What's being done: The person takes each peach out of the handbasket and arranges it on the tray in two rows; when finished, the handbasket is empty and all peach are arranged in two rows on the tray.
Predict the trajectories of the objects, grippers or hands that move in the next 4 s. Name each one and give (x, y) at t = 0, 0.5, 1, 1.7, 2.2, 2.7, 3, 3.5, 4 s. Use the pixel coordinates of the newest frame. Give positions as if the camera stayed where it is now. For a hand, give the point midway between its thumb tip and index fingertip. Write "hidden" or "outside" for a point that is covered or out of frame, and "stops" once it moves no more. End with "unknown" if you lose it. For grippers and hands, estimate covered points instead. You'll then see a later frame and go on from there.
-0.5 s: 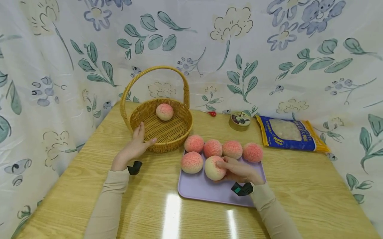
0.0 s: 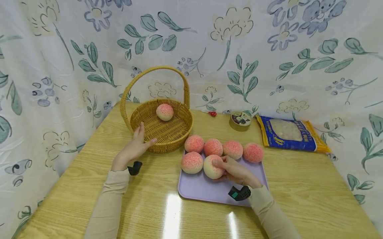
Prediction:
pink and cream peach: (165, 112) (165, 112) (165, 112) (165, 112) (165, 113) (145, 119) (142, 125) (144, 127) (159, 114)
right hand: (207, 162) (209, 162) (215, 150) (182, 109) (167, 106) (142, 115) (137, 123) (136, 122) (152, 108)

